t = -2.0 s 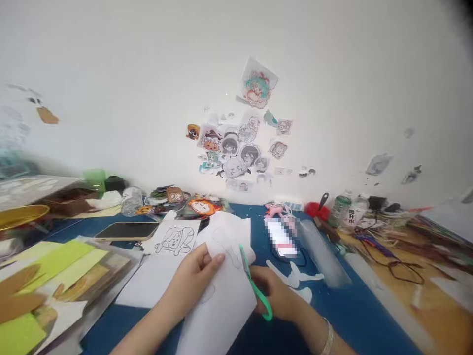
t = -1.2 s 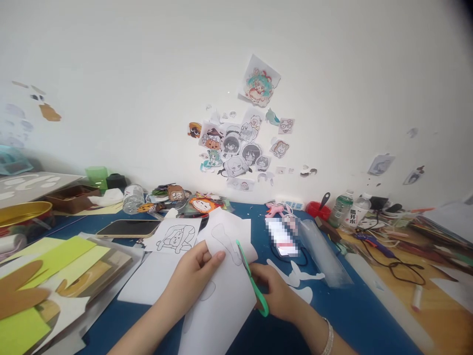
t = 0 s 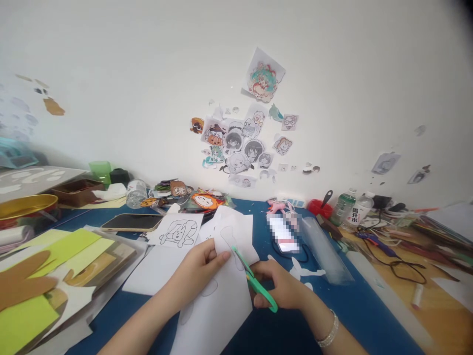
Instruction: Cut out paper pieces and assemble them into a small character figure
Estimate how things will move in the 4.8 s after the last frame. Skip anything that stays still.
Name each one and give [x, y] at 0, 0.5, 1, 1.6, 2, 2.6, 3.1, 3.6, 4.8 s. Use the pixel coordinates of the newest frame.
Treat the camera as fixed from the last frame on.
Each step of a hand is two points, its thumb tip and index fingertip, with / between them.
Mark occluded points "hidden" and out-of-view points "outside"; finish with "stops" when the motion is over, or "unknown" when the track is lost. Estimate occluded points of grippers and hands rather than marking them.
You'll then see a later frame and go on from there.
white paper sheet with drawn outlines: [218, 294] [216, 294] [215, 295] [217, 297] [216, 297] [217, 297] [220, 297] [224, 295] [229, 298]
left hand: [231, 251]/[217, 262] [231, 251]/[223, 263] [231, 252]/[220, 263] [232, 254]/[227, 263] [233, 255]/[225, 267] [233, 255]/[227, 264] [236, 252]/[230, 262] [238, 249]/[233, 259] [235, 253]/[223, 266]
right hand: [254, 308]/[243, 291] [252, 311]/[241, 294] [249, 310]/[241, 294] [254, 308]/[237, 289] [253, 313]/[238, 292] [252, 309]/[237, 285] [261, 303]/[235, 284] [257, 298]/[234, 279] [247, 299]/[235, 276]

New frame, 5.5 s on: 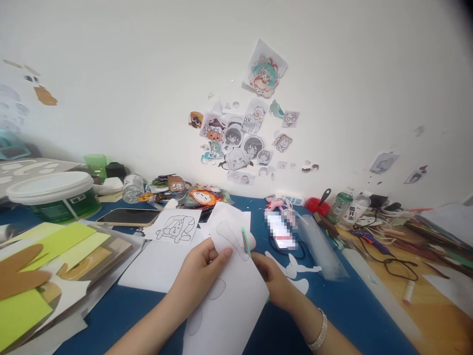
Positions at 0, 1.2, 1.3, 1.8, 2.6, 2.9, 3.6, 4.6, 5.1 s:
green scissors: [247, 247] [251, 268] [252, 269] [252, 270] [251, 273] [250, 274] [249, 283] [248, 281] [253, 273]
white paper sheet with drawn outlines: [228, 293] [223, 291] [222, 291] [223, 292] [220, 292] [218, 293] [212, 301] [217, 300] [224, 293]
left hand: [232, 247]/[215, 262] [231, 247]/[221, 257] [231, 248]/[224, 255] [231, 247]/[223, 258] [232, 251]/[224, 261] [231, 252]/[226, 263] [231, 258]/[221, 271] [223, 253]/[226, 242] [228, 250]/[224, 232]
right hand: [240, 289]/[230, 262] [240, 290]/[230, 268] [239, 292]/[230, 270] [240, 293]/[230, 266] [244, 296]/[230, 272] [248, 299]/[231, 277] [249, 312]/[239, 293] [250, 312]/[240, 293] [251, 295]/[233, 271]

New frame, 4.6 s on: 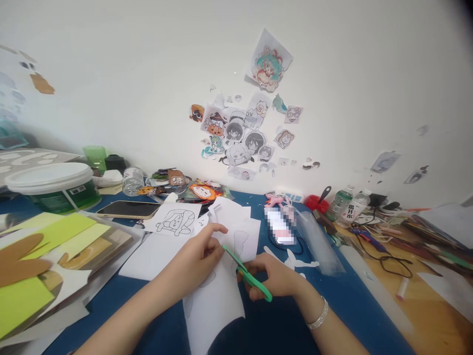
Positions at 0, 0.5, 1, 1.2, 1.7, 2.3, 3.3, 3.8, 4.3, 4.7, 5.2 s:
green scissors: [247, 274] [252, 266] [254, 266] [255, 265] [252, 257] [245, 246] [244, 243] [245, 242] [249, 256] [248, 260] [247, 265]
white paper sheet with drawn outlines: [217, 291] [224, 285] [223, 283] [226, 283] [229, 287] [229, 289] [234, 289] [236, 289] [231, 290] [230, 292] [222, 298]
left hand: [223, 247]/[226, 236] [228, 243]/[224, 226] [233, 244]/[228, 232] [233, 244]/[229, 235] [233, 243]/[227, 238] [231, 239]/[225, 249] [232, 241]/[231, 248] [235, 245]/[235, 250] [235, 241]/[228, 255] [235, 244]/[229, 257] [234, 246]/[229, 259]
right hand: [248, 303]/[239, 285] [250, 287]/[232, 264] [248, 285]/[230, 262] [247, 284]/[232, 258] [241, 279]/[233, 256] [240, 279]/[231, 258] [238, 276]/[230, 260] [238, 271]/[230, 257] [237, 279]/[230, 259] [237, 279]/[229, 256] [239, 285]/[229, 260]

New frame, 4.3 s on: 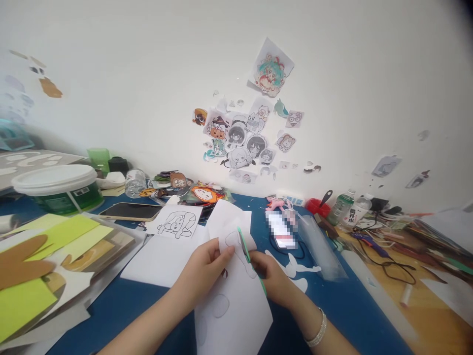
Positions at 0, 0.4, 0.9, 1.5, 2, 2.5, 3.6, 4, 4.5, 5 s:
green scissors: [251, 260] [250, 264] [249, 269] [248, 271] [248, 271] [252, 268] [245, 240] [245, 243] [251, 258] [251, 260]
white paper sheet with drawn outlines: [234, 295] [232, 297] [224, 302] [216, 306] [214, 309] [230, 304] [250, 302] [247, 305] [243, 308] [237, 306]
left hand: [237, 244]/[231, 259] [237, 247]/[231, 261] [236, 250]/[231, 262] [239, 254]/[233, 266] [239, 252]/[235, 266] [242, 249]/[239, 262] [244, 251]/[244, 271] [243, 252]/[242, 271] [243, 255]/[242, 274] [240, 255]/[239, 273]
right hand: [239, 283]/[232, 262] [239, 283]/[231, 260] [241, 289]/[231, 264] [243, 293]/[234, 273] [243, 295]/[235, 275] [244, 283]/[233, 266] [244, 270]/[240, 265] [240, 280]/[236, 263] [241, 280]/[236, 259] [244, 280]/[238, 260]

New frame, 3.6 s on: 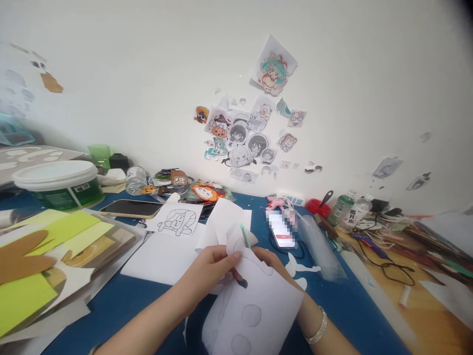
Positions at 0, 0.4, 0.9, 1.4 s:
green scissors: [245, 239] [246, 241] [251, 257] [251, 259]
white paper sheet with drawn outlines: [250, 301] [247, 304] [243, 306] [237, 304]
right hand: [244, 268]/[240, 264] [240, 278]/[236, 262] stops

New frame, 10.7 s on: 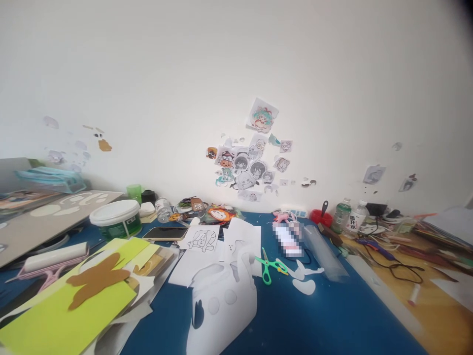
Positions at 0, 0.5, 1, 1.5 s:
clear pen: hidden hidden [289, 286] [264, 250]

